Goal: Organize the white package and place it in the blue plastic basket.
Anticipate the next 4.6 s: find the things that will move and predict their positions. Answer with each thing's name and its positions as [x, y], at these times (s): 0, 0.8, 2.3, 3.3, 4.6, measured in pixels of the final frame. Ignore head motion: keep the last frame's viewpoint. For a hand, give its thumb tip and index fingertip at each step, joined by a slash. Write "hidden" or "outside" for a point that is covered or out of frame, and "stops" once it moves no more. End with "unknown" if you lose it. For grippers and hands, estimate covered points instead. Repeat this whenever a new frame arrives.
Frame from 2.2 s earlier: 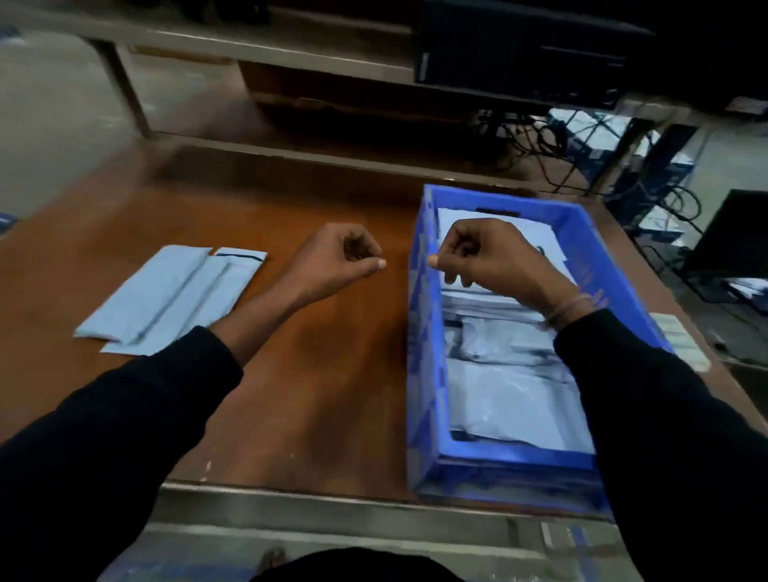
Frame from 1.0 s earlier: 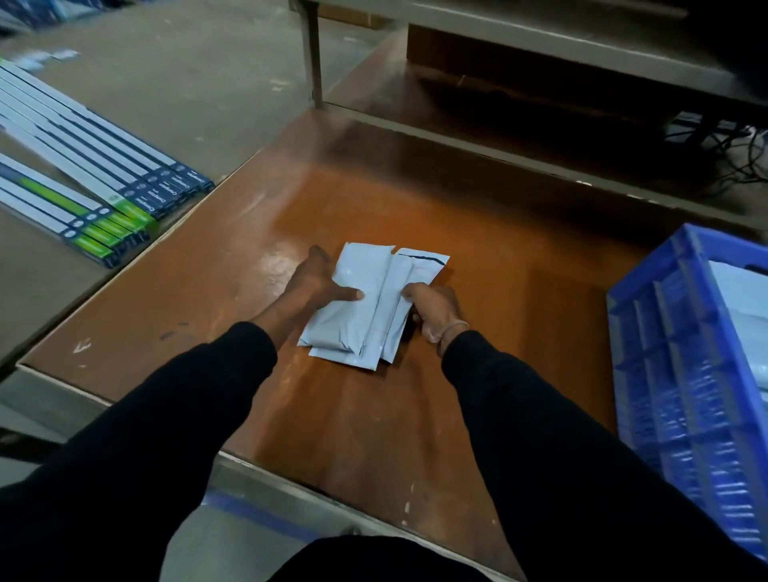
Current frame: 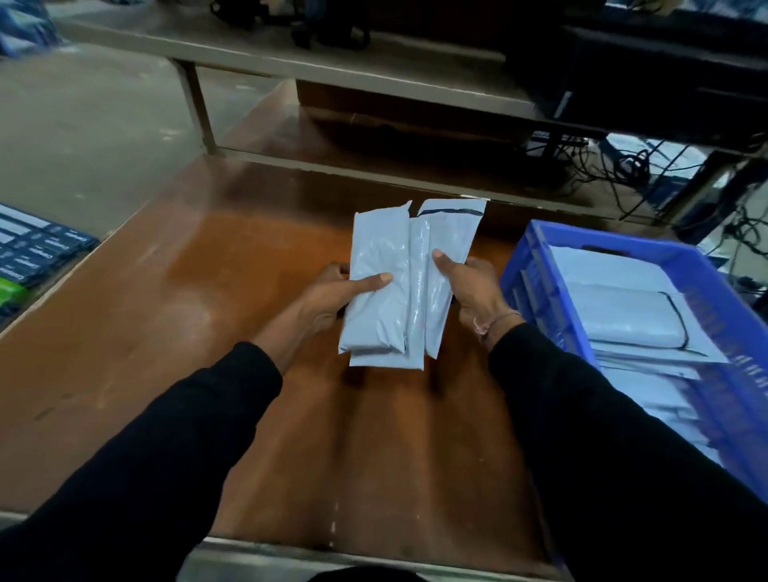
white plastic package: [377, 280] [518, 263] [579, 270] [626, 285] [653, 384]
flat white plastic package: [414, 295] [576, 295] [675, 320] [615, 401] [642, 431]
white package with black stripe: [445, 270] [671, 275] [708, 291] stops
left hand: [394, 279]/[375, 274] [532, 259]/[522, 266] [598, 264]/[574, 260] [643, 280]/[629, 271] [682, 381]/[652, 347]
right hand: [433, 254]/[431, 254] [717, 258]/[737, 259] [718, 324]/[727, 313] [637, 419]/[641, 383] [712, 434]/[710, 358]

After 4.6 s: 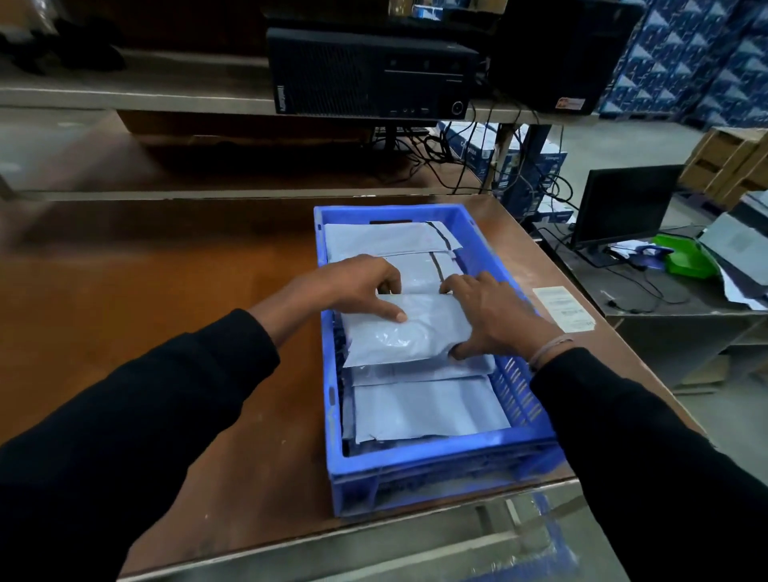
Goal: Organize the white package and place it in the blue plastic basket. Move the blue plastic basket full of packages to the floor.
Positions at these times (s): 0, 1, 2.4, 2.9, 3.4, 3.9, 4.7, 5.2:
white plastic package: [406, 328] [418, 342] [416, 384] [629, 512] outside outside outside outside
flat white plastic package: [420, 370] [420, 370] [411, 431] [603, 552] outside outside hidden hidden
white package with black stripe: [391, 238] [391, 238] [436, 232] [706, 335] outside outside outside outside
blue plastic basket: [426, 342] [427, 343] [424, 387] [635, 515] outside outside outside outside
left hand: [406, 319]/[396, 296] [357, 284]/[355, 246] [309, 281]/[320, 233] [534, 368]/[537, 309] outside outside outside outside
right hand: [451, 358]/[446, 294] [465, 290]/[471, 255] [589, 336]/[575, 281] outside outside outside outside outside

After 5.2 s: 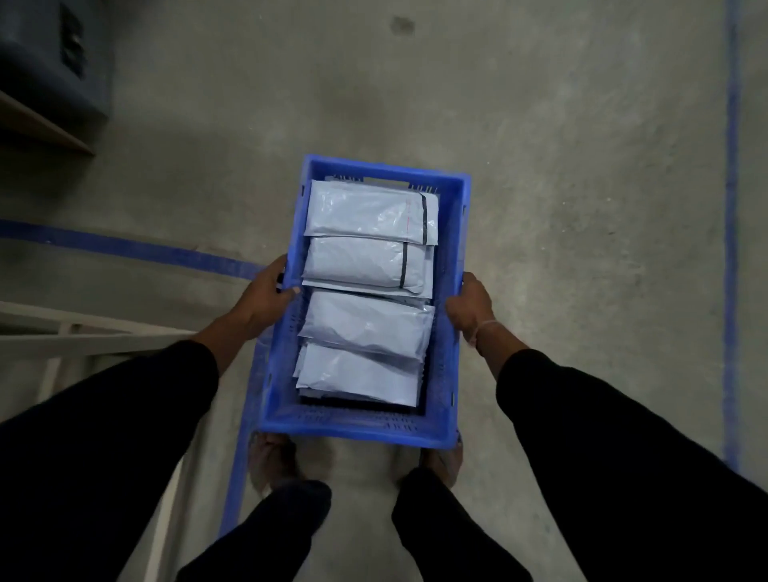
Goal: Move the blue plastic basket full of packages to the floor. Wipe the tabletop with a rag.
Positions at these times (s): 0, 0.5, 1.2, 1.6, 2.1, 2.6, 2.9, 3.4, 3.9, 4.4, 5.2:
white plastic package: [366, 325] [367, 315] [362, 309] [362, 309] [362, 309] [362, 309] [362, 309] [362, 309] [362, 309] [362, 309] hidden
white package with black stripe: [372, 212] [370, 223] [369, 241] [369, 241] [369, 241] [369, 241] [369, 241] [369, 241] [369, 241] [369, 241] hidden
blue plastic basket: [367, 300] [371, 293] [365, 280] stops
left hand: [298, 287]/[291, 257] [310, 286]/[299, 261] [316, 295]/[304, 263] unknown
right hand: [446, 301]/[454, 289] [435, 298]/[441, 286] [428, 291]/[438, 256] unknown

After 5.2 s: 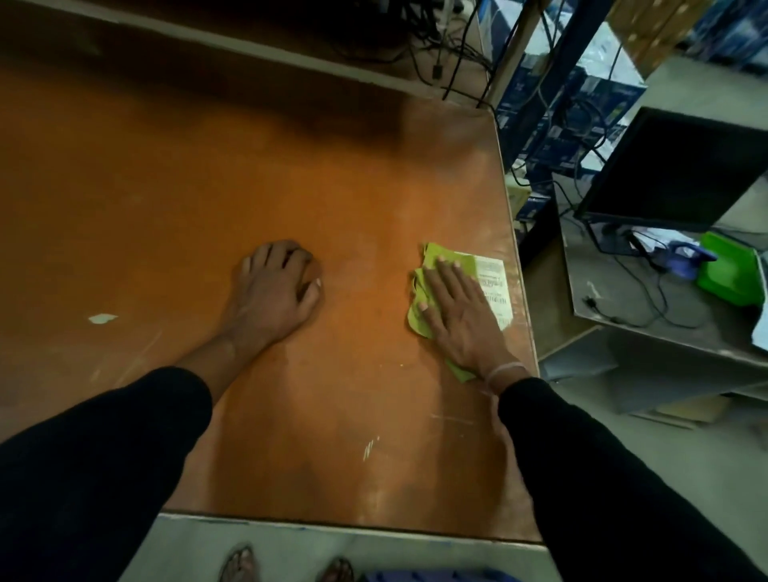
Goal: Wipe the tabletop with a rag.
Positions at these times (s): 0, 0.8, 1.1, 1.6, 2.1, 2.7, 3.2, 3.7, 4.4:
green rag: [442, 305] [426, 216] [406, 203] [433, 265] [398, 330] [354, 381] [274, 394] [335, 300] [336, 218]
left hand: [315, 281]/[304, 265] [314, 279]/[303, 262] [315, 280]/[305, 259] [314, 280]/[302, 262] [287, 291]/[283, 268] [148, 276]/[142, 258] [150, 276]/[144, 256] [148, 273]/[146, 254] [136, 268]/[127, 254]
right hand: [427, 303]/[431, 270] [408, 207]/[420, 185] [388, 197]/[398, 175] [413, 261]/[428, 236] [368, 339]/[383, 299] [301, 386]/[338, 343] [208, 442]/[220, 379] [277, 301]/[307, 266] [290, 213]/[309, 189]

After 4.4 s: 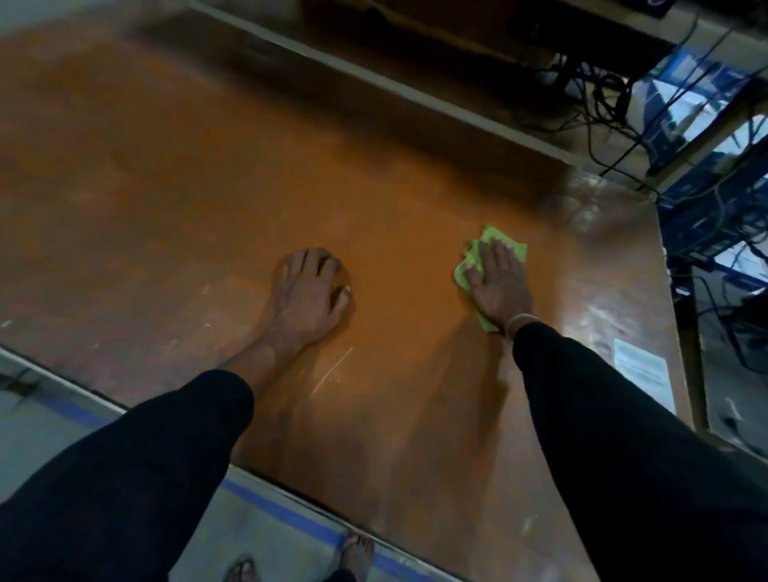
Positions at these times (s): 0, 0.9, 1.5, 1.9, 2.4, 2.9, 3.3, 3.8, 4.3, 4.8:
green rag: [490, 272] [449, 244] [434, 338] [387, 414] [309, 388] [352, 297] [389, 247] [405, 193] [386, 195] [302, 252]
left hand: [345, 287]/[333, 271] [345, 284]/[335, 266] [314, 292]/[312, 271] [246, 283]/[240, 262] [250, 282]/[244, 265] [252, 250]/[250, 233] [251, 218]/[247, 204] stops
right hand: [470, 266]/[485, 245] [426, 237]/[442, 218] [411, 331]/[435, 304] [356, 410]/[393, 372] [287, 396]/[312, 349] [332, 295]/[351, 264] [371, 238]/[395, 219] [383, 184]/[404, 172] [364, 185]/[387, 173] [279, 252]/[304, 225]

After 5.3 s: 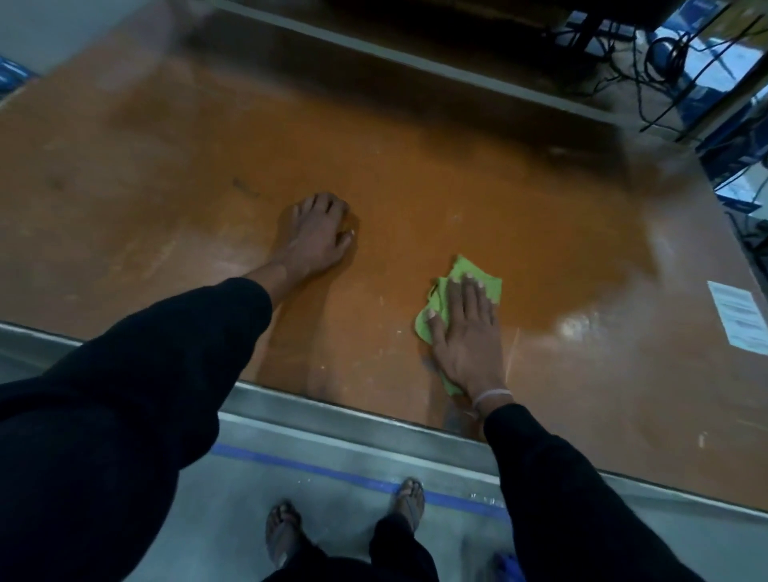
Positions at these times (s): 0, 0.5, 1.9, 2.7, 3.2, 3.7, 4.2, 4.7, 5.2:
green rag: [457, 312] [392, 331] [411, 174] [368, 177] [377, 228] [275, 301] [213, 313] [271, 248] [286, 197]
left hand: [349, 230]/[341, 212] [311, 224]/[299, 210] [285, 194]/[274, 182] [286, 192]/[275, 181] [277, 195]/[269, 185] [229, 200]/[222, 184] [193, 195]/[189, 183] [188, 193]/[189, 182] [162, 172]/[159, 158]
right hand: [438, 310]/[459, 283] [368, 334]/[391, 298] [390, 165]/[410, 151] [350, 174]/[363, 154] [355, 222]/[379, 201] [253, 308]/[273, 268] [198, 337]/[205, 288] [248, 247]/[274, 217] [259, 192]/[286, 171]

